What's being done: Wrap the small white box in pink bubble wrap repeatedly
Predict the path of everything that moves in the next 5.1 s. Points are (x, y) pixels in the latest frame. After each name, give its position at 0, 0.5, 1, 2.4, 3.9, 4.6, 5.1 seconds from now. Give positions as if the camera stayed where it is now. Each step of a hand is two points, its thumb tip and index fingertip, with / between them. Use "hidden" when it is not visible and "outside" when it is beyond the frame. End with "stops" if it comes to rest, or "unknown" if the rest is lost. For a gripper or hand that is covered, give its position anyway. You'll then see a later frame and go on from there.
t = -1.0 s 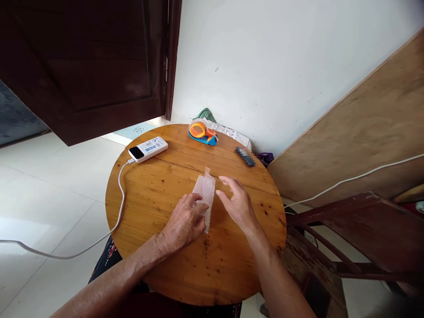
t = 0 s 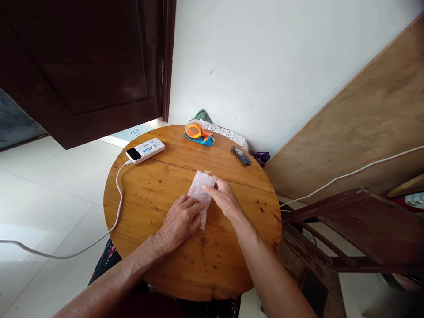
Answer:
pink bubble wrap sheet: (201, 194) (200, 215) (197, 222) (198, 202) stops
left hand: (197, 213)/(206, 210) (192, 212)/(196, 195) (187, 219)/(201, 204) (196, 203)/(194, 193) (195, 199)/(194, 187) (194, 206)/(199, 195) (195, 205)/(198, 193)
right hand: (204, 187)/(203, 185) (206, 216)/(200, 216) (205, 223)/(198, 217) (204, 190)/(200, 195) (206, 193)/(200, 194) (205, 190)/(200, 191) (205, 198)/(198, 196)

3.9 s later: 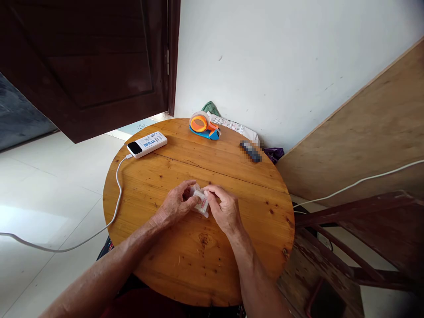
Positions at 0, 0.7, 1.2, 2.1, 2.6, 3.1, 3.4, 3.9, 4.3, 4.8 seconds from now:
left hand: (196, 197)/(197, 183) (195, 203)/(200, 192) (196, 203)/(200, 190) (195, 207)/(200, 191) (196, 204)/(197, 195) (196, 203)/(200, 194) (198, 203)/(200, 193) (196, 203)/(203, 196) (197, 203)/(202, 194) (186, 196)/(192, 189)
right hand: (208, 191)/(201, 192) (207, 188)/(201, 188) (206, 196)/(199, 194) (220, 192)/(216, 194) (215, 182)/(212, 188) (207, 185)/(204, 188) (205, 202)/(200, 193) (207, 202)/(199, 197) (207, 204)/(201, 198) (217, 203)/(214, 192)

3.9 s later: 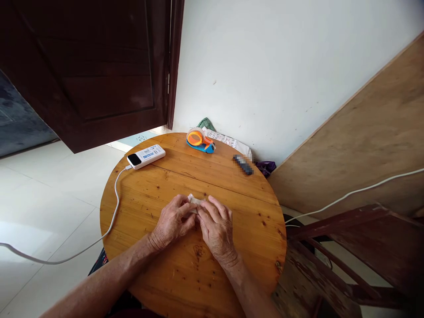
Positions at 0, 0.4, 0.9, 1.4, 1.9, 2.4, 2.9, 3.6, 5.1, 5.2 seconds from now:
pink bubble wrap sheet: (194, 203) (195, 205) (195, 210) (197, 208) (196, 207) (195, 204) (196, 206) (197, 207) (204, 194) (200, 196)
left hand: (191, 214)/(198, 207) (192, 214)/(197, 205) (181, 207)/(188, 200) (190, 211)/(194, 204) (191, 212)/(196, 205) (192, 212)/(200, 206) (190, 214)/(199, 206) (194, 215)/(194, 204) (178, 197)/(182, 188) (173, 196)/(177, 186)
right hand: (202, 213)/(194, 208) (201, 215)/(196, 208) (212, 214)/(208, 203) (216, 197)/(211, 200) (203, 197)/(201, 200) (202, 216)/(195, 205) (204, 217)/(199, 206) (200, 191)/(202, 196) (223, 203)/(219, 199) unknown

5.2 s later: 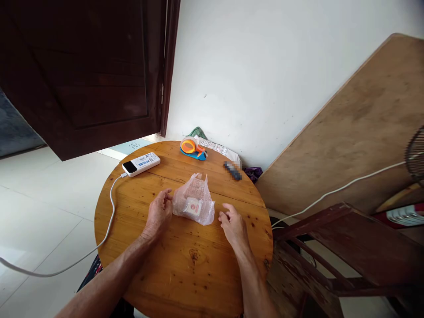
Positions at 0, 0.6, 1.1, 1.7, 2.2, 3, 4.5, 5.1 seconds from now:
pink bubble wrap sheet: (194, 201) (196, 198) (187, 215) (186, 214) (190, 215) (190, 215) (182, 217) (189, 213)
small white box with red print: (193, 208) (193, 208) (193, 208) (193, 209) (239, 219) (240, 218) (195, 212) (201, 212)
left hand: (168, 202)/(172, 191) (182, 207)/(195, 190) (177, 227)/(174, 230) (193, 221)/(190, 195) (203, 248)/(199, 214) (187, 226)/(184, 202) (207, 256)/(208, 221) (185, 239)/(186, 219)

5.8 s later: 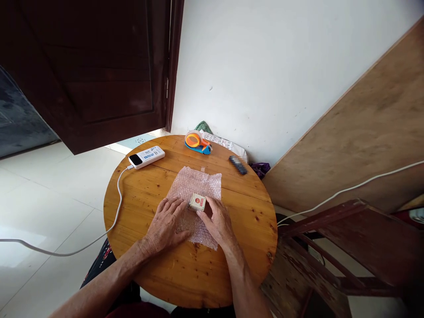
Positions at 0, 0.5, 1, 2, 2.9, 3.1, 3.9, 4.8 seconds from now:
pink bubble wrap sheet: (194, 206) (194, 206) (195, 204) (196, 196) (195, 196) (192, 196) (194, 195) (203, 202)
left hand: (188, 230)/(189, 202) (176, 235)/(184, 230) (184, 220)/(187, 226) (193, 205)/(192, 206) (192, 205)/(192, 207) (180, 192)/(178, 189) (172, 203)/(168, 205) (185, 213)/(192, 216)
right hand: (201, 211)/(201, 197) (206, 211)/(205, 198) (210, 210)/(209, 200) (208, 205)/(208, 212) (199, 214)/(194, 214) (194, 218)/(190, 211) (191, 214)/(187, 208) (218, 218)/(219, 210)

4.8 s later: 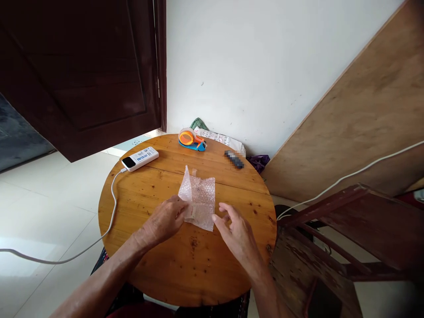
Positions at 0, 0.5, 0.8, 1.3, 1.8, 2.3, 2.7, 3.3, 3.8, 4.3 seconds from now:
pink bubble wrap sheet: (197, 200) (197, 200) (194, 196) (189, 194) (187, 198) (183, 200) (178, 207) (179, 211) stops
small white box with red print: (196, 212) (196, 212) (196, 212) (196, 212) (196, 212) (196, 212) (184, 211) stops
left hand: (180, 212)/(187, 214) (183, 215)/(191, 214) (184, 215)/(191, 216) (187, 219)/(194, 214) (157, 204)/(161, 188) (178, 216)/(181, 202) (177, 237)/(179, 203) (179, 241)/(179, 203) stops
right hand: (213, 215)/(214, 206) (205, 211)/(210, 198) (199, 206)/(206, 193) (195, 206)/(199, 195) (216, 218)/(219, 204) (194, 229)/(192, 230) (188, 221)/(181, 207) (193, 218)/(187, 204) stops

